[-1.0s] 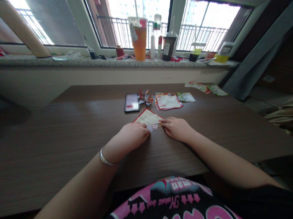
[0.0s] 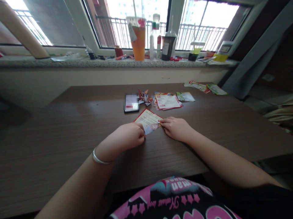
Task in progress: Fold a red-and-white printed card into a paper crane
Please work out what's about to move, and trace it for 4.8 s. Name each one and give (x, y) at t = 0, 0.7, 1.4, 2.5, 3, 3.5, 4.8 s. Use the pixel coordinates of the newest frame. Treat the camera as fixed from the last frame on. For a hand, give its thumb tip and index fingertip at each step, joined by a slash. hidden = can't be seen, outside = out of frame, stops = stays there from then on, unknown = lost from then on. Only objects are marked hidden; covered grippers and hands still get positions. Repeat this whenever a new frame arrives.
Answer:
red-and-white printed card: (148, 122) (148, 122) (150, 120) (151, 121) (151, 120) (152, 121) (155, 124)
left hand: (143, 137)/(144, 140) (144, 137)/(141, 141) (150, 133)/(149, 129) (153, 135)/(156, 129) (153, 135)/(158, 129) (153, 135)/(158, 130) (154, 135)/(154, 132)
right hand: (164, 128)/(160, 126) (164, 128)/(161, 126) (162, 126)/(162, 123) (165, 118)/(167, 116) (165, 118)/(166, 115) (168, 115)/(168, 116) (162, 123)/(156, 119)

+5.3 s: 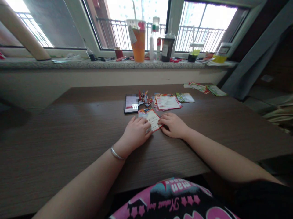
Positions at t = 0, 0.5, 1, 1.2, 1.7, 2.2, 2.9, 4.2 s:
red-and-white printed card: (152, 119) (153, 120) (155, 120) (155, 120) (157, 120) (160, 120) (162, 120) (165, 121)
left hand: (152, 131)/(150, 129) (151, 133)/(150, 127) (151, 133)/(151, 125) (152, 134)/(152, 123) (153, 136)/(154, 123) (157, 139)/(158, 122) unknown
right hand: (161, 128)/(158, 126) (160, 136)/(156, 128) (160, 133)/(157, 131) (160, 135)/(156, 130) (161, 128)/(161, 129) (164, 121)/(163, 123) (166, 119)/(167, 122) (170, 118)/(171, 120)

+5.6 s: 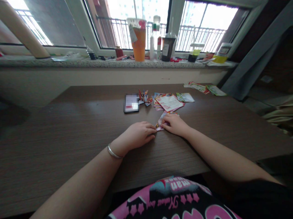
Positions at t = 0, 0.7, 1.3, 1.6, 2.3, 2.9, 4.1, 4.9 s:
left hand: (155, 136)/(158, 133) (155, 136)/(153, 137) (154, 134)/(154, 132) (152, 130)/(155, 127) (150, 135)/(155, 131) (152, 137)/(158, 130) (151, 132)/(155, 131) (147, 132)/(147, 135)

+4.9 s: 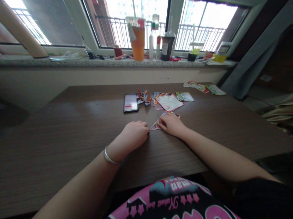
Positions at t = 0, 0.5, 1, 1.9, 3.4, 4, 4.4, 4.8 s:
left hand: (146, 132)/(146, 135) (146, 128)/(149, 128) (150, 133)/(152, 132) (156, 136)/(160, 126) (158, 136)/(158, 125) (158, 137)/(158, 126) (158, 141)/(158, 129) (158, 140)/(159, 126)
right hand: (159, 124)/(161, 125) (158, 125)/(160, 126) (158, 124)/(157, 117) (163, 120)/(162, 117) (162, 123)/(161, 112) (163, 122)/(161, 111) (161, 125)/(161, 117) (162, 125)/(160, 116)

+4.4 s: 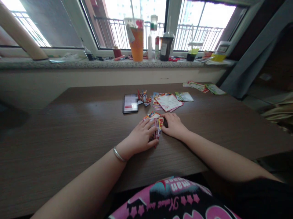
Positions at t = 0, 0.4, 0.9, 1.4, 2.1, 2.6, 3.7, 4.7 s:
left hand: (158, 142)/(159, 130) (158, 141)/(159, 126) (158, 141)/(161, 126) (159, 141)/(161, 127) (159, 142)/(160, 126) (158, 141)/(160, 126) (155, 136)/(152, 118) (154, 134)/(151, 110)
right hand: (161, 126)/(161, 117) (162, 125)/(160, 117) (163, 123)/(161, 118) (163, 121)/(161, 118) (165, 118)/(162, 118) (161, 124)/(161, 119) (158, 123)/(158, 117) (165, 129)/(161, 120)

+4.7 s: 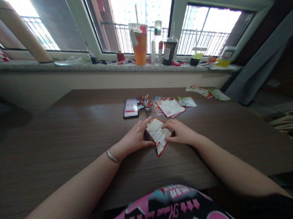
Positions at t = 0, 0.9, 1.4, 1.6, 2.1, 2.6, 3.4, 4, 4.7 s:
red-and-white printed card: (158, 133) (155, 129) (154, 132) (153, 132) (153, 132) (153, 127) (153, 122) (153, 121) (153, 125)
left hand: (154, 144)/(151, 117) (153, 142)/(161, 142) (146, 140)/(142, 134) (139, 136)/(137, 134) (136, 136)/(136, 134) (139, 134)/(137, 134) (141, 125)/(136, 127) (136, 124)/(137, 123) (143, 131)/(149, 132)
right hand: (166, 139)/(162, 129) (164, 140)/(160, 119) (166, 139)/(164, 134) (166, 138)/(165, 135) (168, 132)/(165, 134) (168, 131)/(167, 133) (164, 126)/(165, 123) (168, 124)/(166, 123) (165, 129)/(163, 131)

